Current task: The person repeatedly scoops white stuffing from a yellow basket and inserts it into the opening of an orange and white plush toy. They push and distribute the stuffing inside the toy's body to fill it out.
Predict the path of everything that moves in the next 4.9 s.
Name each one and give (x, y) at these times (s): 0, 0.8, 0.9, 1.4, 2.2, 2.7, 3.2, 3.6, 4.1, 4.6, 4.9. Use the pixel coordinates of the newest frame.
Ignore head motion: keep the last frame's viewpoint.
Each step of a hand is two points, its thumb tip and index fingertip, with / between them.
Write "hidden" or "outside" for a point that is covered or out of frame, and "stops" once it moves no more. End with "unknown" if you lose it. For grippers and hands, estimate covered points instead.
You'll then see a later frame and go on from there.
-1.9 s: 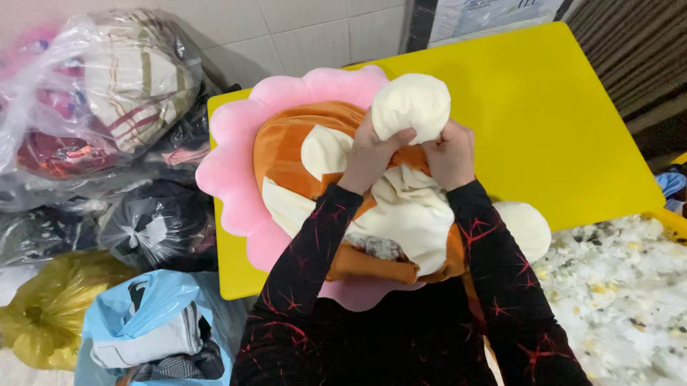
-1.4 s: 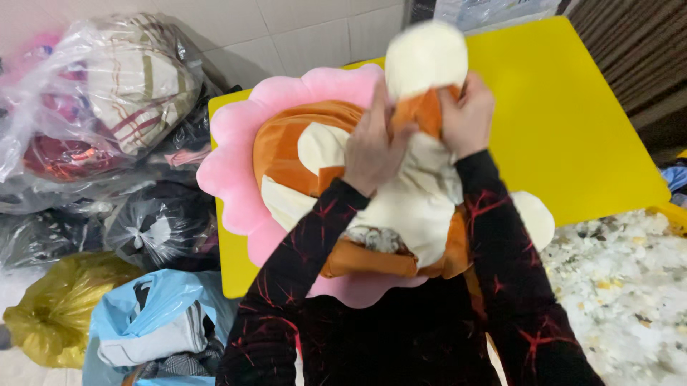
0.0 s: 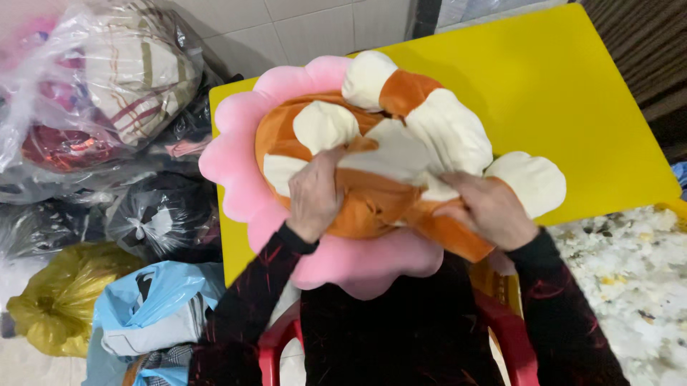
orange and white plush lion with pink mane: (360, 177) (355, 178) (353, 178) (345, 186) stops
left hand: (337, 175)/(341, 147) (332, 205)/(352, 176) (338, 241)/(357, 187) (399, 227)/(376, 153) (392, 199)/(369, 136) (390, 152)/(388, 129) (391, 153)/(385, 144) (407, 174)/(409, 151) (393, 147)/(387, 123) (408, 179)/(404, 131) (395, 104)/(397, 99)
right hand: (441, 210)/(443, 176) (457, 211)/(459, 198) (453, 211)/(468, 205) (438, 207)/(486, 162) (465, 156)/(441, 149) (413, 182)/(413, 159) (431, 170)/(430, 153) (420, 171)/(419, 159) (454, 166)/(438, 152) (432, 138)/(427, 136) (425, 154)/(426, 130)

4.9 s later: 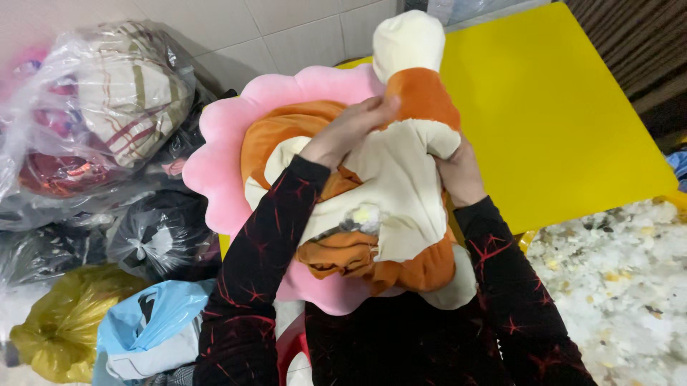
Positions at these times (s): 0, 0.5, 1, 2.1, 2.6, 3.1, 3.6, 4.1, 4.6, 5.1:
orange and white plush lion with pink mane: (343, 188) (342, 192) (372, 192) (346, 173) (355, 170) (353, 172) (324, 166) (324, 166) (324, 166) (349, 167)
small clump of white stuffing: hidden hidden hidden hidden hidden hidden (566, 329) (562, 308) (600, 308) (345, 208)
left hand: (394, 108)/(396, 102) (394, 143)/(388, 99) (594, 373)/(626, 339) (353, 217)/(352, 198) (357, 109)/(347, 106) (418, 218)/(425, 194) (568, 330)/(580, 315) (559, 321)/(562, 290) (586, 273)/(615, 289) (338, 208)/(336, 177)
right hand: (426, 156)/(427, 132) (474, 165)/(487, 128) (626, 320)/(655, 287) (494, 237)/(509, 168) (408, 152)/(400, 97) (508, 237)/(547, 165) (558, 360)/(590, 314) (551, 310)/(552, 303) (608, 316)/(624, 299) (367, 215)/(348, 196)

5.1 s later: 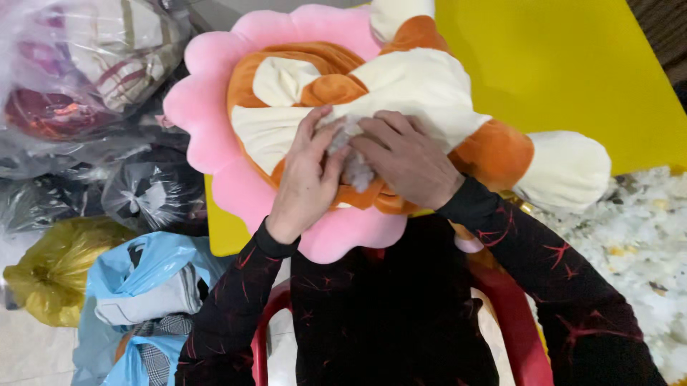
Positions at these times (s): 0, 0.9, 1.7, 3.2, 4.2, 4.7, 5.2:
orange and white plush lion with pink mane: (354, 123) (342, 125) (328, 112) (328, 112) (328, 112) (361, 108) (361, 107)
small clump of white stuffing: (352, 150) (353, 125) hidden hidden hidden hidden hidden
large clump of white stuffing: hidden hidden hidden (651, 322) (648, 196) (353, 131) (350, 137)
left hand: (347, 147)/(346, 113) (354, 135)/(327, 97) (585, 312)/(654, 249) (639, 347)/(681, 296) (563, 202)/(594, 179) (335, 156)/(351, 120) (338, 147)/(349, 94)
right hand: (374, 160)/(356, 138) (371, 102)/(361, 58) (589, 278)/(652, 239) (671, 338)/(672, 319) (668, 245)/outside (364, 165)/(362, 105) (355, 171)/(360, 109)

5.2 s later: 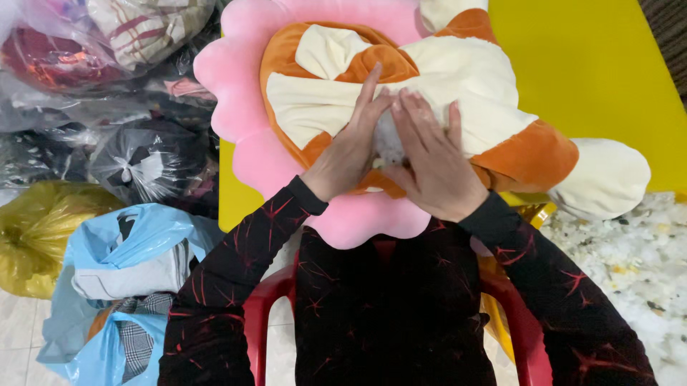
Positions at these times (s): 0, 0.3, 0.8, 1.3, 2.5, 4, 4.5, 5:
orange and white plush lion with pink mane: (386, 107) (382, 117) (387, 116) (380, 117) (380, 120) (382, 130) (375, 141) (374, 144)
large clump of white stuffing: (389, 134) (391, 133) (380, 126) (370, 135) (413, 136) hidden hidden hidden
left hand: (373, 144)/(398, 88) (372, 163)/(387, 113) (359, 97)/(372, 59) (360, 143)/(348, 112) (407, 146)/(417, 51) (438, 124)/(408, 60) (396, 123)/(396, 116) (416, 110)/(407, 98)
right hand: (388, 170)/(403, 105) (401, 156)/(395, 119) (393, 156)/(384, 129) (389, 177)/(370, 151) (429, 135)/(459, 50) (473, 124)/(482, 120) (461, 123)/(518, 72) (447, 129)/(461, 87)

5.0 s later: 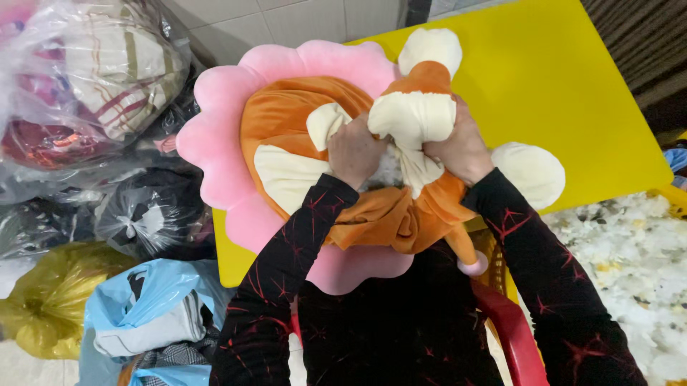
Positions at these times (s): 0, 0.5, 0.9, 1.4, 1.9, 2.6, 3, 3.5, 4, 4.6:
left hand: (386, 130)/(376, 119) (388, 103)/(372, 105) (416, 135)/(421, 112) (398, 115)/(398, 114) (392, 104)/(400, 108) (398, 109)/(395, 100) (389, 90)/(395, 87) (406, 91)/(409, 79) (427, 121)/(423, 106) (410, 98)/(408, 90)
right hand: (418, 144)/(427, 103) (428, 130)/(469, 72) (429, 131)/(469, 73) (422, 127)/(411, 122) (431, 113)/(431, 99) (421, 111)/(418, 98) (432, 105)/(435, 98) (419, 112)/(423, 84) (438, 87)/(442, 72) (428, 104)/(425, 90)

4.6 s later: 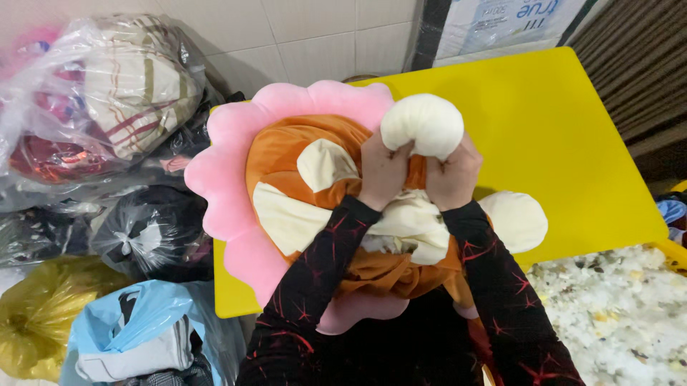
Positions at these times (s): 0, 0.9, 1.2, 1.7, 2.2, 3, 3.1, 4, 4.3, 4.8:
orange and white plush lion with pink mane: (354, 202) (346, 202) (350, 200) (354, 199) (354, 202) (353, 200) (352, 199) (338, 208) (346, 206) (343, 211)
left hand: (413, 141)/(412, 133) (420, 159)/(418, 139) (411, 135)/(396, 141) (410, 155)/(405, 156) (409, 128)/(415, 134) (402, 125)/(370, 101) (395, 122)/(371, 103) (387, 232)/(373, 168) (366, 166)/(376, 131) (365, 225)/(357, 146)
right hand: (431, 149)/(428, 136) (436, 150)/(435, 130) (448, 133)/(438, 128) (434, 140)/(433, 132) (449, 125)/(437, 113) (425, 135)/(452, 104) (428, 150)/(454, 111) (399, 223)/(407, 165) (413, 178)/(419, 134) (397, 165)/(391, 129)

